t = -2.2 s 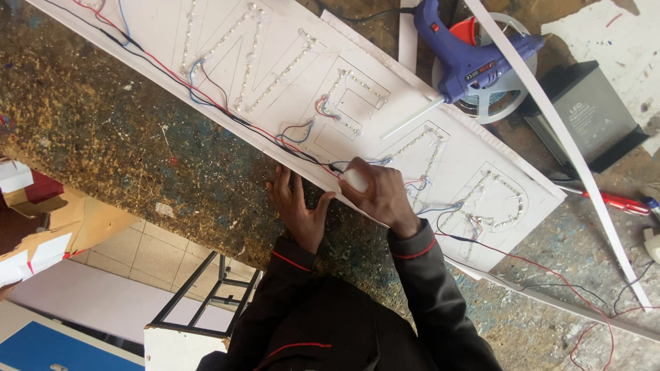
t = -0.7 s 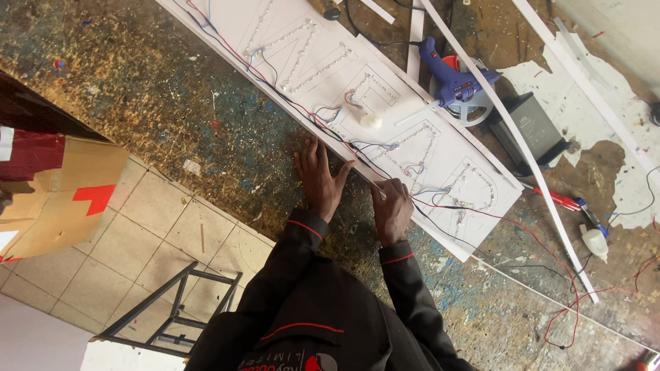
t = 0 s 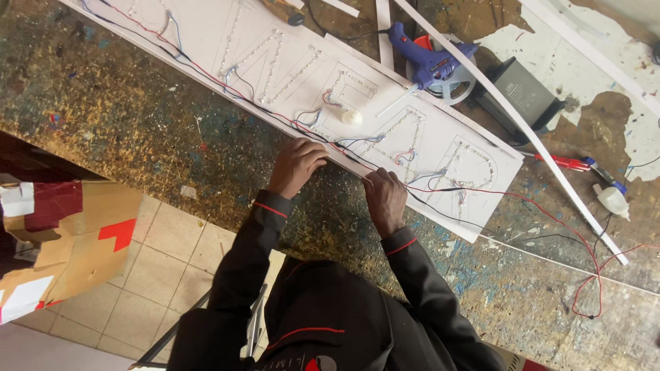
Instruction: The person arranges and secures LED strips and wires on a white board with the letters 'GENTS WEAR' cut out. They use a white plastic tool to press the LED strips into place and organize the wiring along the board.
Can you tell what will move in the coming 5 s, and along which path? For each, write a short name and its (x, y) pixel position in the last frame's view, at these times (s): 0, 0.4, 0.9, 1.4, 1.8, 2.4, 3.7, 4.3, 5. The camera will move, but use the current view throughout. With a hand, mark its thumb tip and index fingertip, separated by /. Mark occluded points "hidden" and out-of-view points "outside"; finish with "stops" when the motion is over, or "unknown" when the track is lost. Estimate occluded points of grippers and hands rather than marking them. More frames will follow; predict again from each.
long white plastic edging strip: (356, 172) (355, 171) (354, 173) (344, 166) (342, 166) (340, 164) (361, 177) (376, 183) (380, 190)
left hand: (326, 160)/(326, 154) (322, 155)/(324, 154) (324, 152)/(323, 155) (324, 147)/(323, 152) (327, 147)/(324, 153) (327, 149)/(328, 155) (328, 150)/(322, 154) (320, 152)/(323, 153) (361, 176)/(359, 177)
right hand: (362, 177)/(366, 185) (362, 180)/(366, 184) (361, 179)/(364, 184) (343, 172)/(348, 172) (345, 172)/(349, 172) (347, 172)/(349, 174) (363, 184)/(363, 181) (389, 193)/(395, 197) (386, 199)/(393, 199)

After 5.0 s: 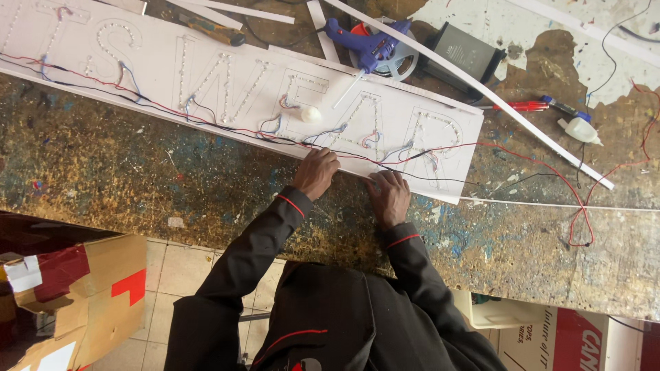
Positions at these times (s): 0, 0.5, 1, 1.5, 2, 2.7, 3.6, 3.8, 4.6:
small white glue bottle: (309, 113) (309, 113) (309, 113) (309, 113) (309, 113) (309, 113) (361, 162) (349, 157) (402, 173)
long white plastic edging strip: (356, 174) (372, 180) (379, 183) (390, 186) (391, 184) (379, 179) (373, 184) (368, 183) (385, 184)
left hand: (336, 166)/(334, 167) (334, 171)/(333, 171) (335, 171)/(334, 170) (375, 182)/(342, 163) (403, 185)/(352, 168) (398, 184)/(349, 168) stops
right hand: (363, 181)/(370, 179) (408, 192)/(416, 192) (422, 197)/(428, 198) (424, 197)/(428, 198) (422, 197)/(427, 197) (360, 149)/(367, 148) (356, 153)/(360, 146) (346, 146)/(349, 139) (398, 166)/(403, 162)

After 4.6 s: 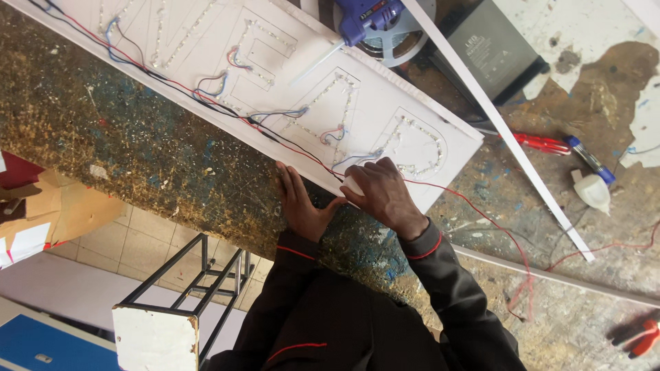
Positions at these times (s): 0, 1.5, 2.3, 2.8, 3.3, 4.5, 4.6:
small white glue bottle: (354, 184) (347, 147) stops
long white plastic edging strip: (330, 192) (344, 208) (353, 210) (354, 207) (348, 205) (357, 207) (359, 208)
left hand: (348, 201)/(289, 165) (347, 208)/(288, 172) (348, 208)/(291, 176) (348, 206)/(291, 173) (348, 207)/(291, 174) (386, 232)/(385, 218) (394, 237)/(396, 226)
right hand: (340, 187)/(350, 181) (352, 186)/(358, 158) (398, 233)/(401, 233) (387, 224)/(391, 223) (369, 216)/(374, 216) (405, 234)/(409, 235) (404, 235)/(409, 236)

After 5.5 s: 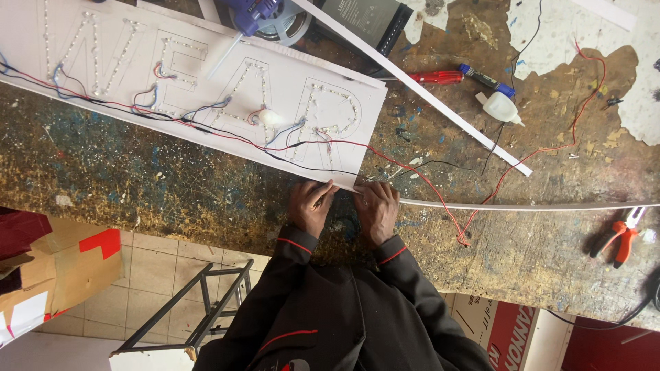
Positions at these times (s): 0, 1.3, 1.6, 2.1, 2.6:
small white glue bottle: (267, 118) (337, 188) (368, 194) (326, 167) (365, 174)
left hand: (335, 189)/(334, 181) (346, 200)/(329, 191) (346, 187)/(330, 183) stops
right hand: (354, 191)/(354, 191) (332, 193)/(328, 170) (364, 198)/(370, 187) (322, 167)/(330, 159) (355, 177)/(369, 173)

